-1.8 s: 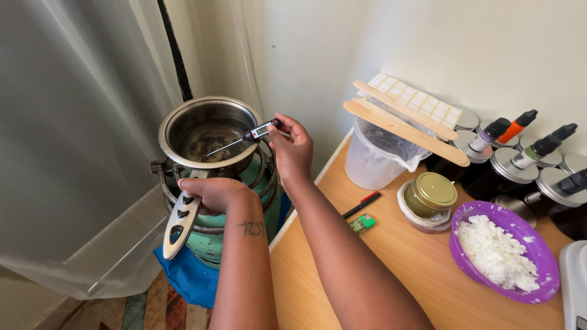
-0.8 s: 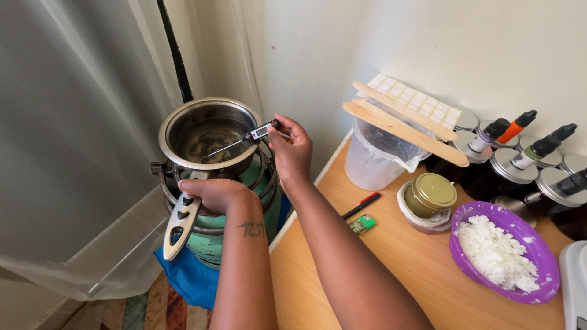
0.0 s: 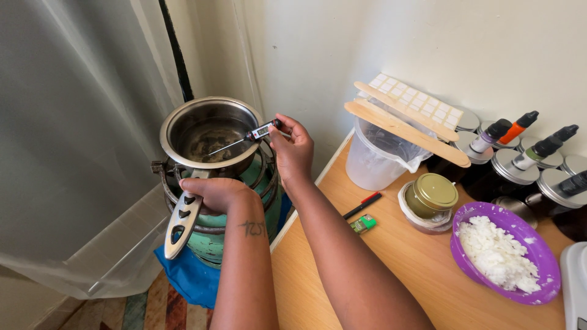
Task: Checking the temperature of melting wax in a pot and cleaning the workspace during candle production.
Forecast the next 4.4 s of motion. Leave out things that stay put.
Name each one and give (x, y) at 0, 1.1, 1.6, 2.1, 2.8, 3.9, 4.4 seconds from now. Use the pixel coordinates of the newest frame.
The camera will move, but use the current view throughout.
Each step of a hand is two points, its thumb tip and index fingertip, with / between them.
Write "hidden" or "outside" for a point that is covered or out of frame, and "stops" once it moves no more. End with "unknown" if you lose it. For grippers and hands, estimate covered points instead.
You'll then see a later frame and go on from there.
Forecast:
right hand: (270, 128)/(277, 114) (271, 128)/(278, 114) (270, 127)/(277, 114) (270, 128)/(277, 113) (270, 126)/(279, 109) (255, 132)/(264, 114) (263, 128)/(272, 112)

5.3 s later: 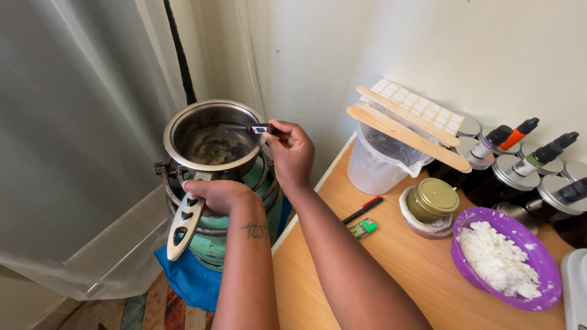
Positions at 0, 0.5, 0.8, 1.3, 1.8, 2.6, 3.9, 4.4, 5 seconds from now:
digital probe thermometer: (252, 129) (251, 134) (260, 133) (260, 135) (261, 134) (262, 135) (341, 93) (383, 82) (401, 94)
right hand: (265, 134)/(274, 120) (263, 133)/(272, 120) (271, 130)/(281, 116) (276, 129)/(285, 116) (278, 129)/(286, 116) (281, 129)/(289, 114) (463, 32)/(439, 2) (522, 59)/(514, 22) (538, 77)/(532, 34)

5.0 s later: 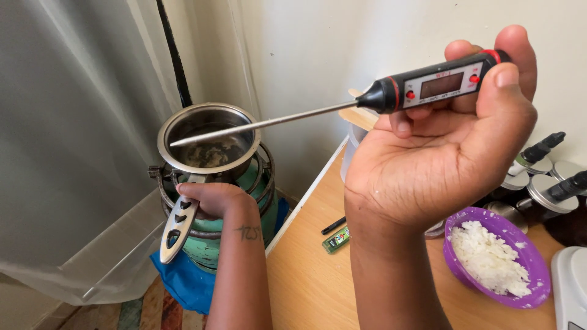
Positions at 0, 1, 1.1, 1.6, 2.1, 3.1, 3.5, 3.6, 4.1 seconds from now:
digital probe thermometer: (385, 95) (346, 93) (336, 100) (233, 131) (219, 120) (226, 99) (273, 103) (268, 115) (258, 142)
right hand: (511, 78)/(508, 36) (444, 83)/(446, 72) (428, 81)/(428, 71) (304, 86)/(301, 81) (296, 94)/(273, 85) (295, 81)/(286, 67) (302, 98)/(314, 93) (294, 111)/(306, 106) (279, 136)/(286, 128)

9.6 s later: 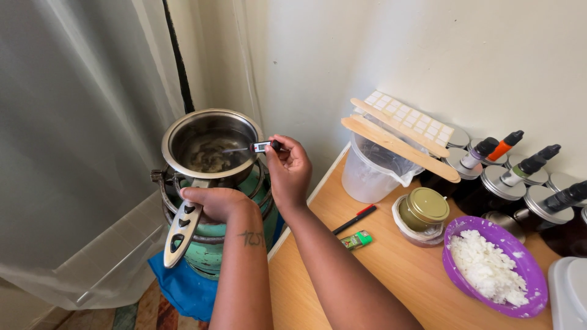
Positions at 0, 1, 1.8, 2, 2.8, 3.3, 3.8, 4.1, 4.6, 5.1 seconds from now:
digital probe thermometer: (253, 148) (252, 149) (253, 148) (254, 148) (253, 148) (253, 149) (251, 149) (250, 150) (251, 151) (243, 155)

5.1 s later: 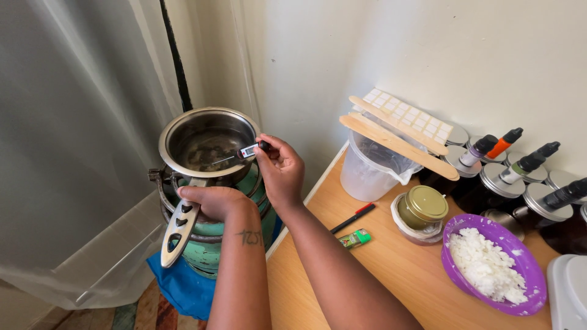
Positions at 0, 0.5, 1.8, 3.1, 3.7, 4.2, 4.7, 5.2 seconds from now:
right hand: (256, 148)/(263, 133) (259, 148)/(267, 133) (264, 146)/(275, 128) stops

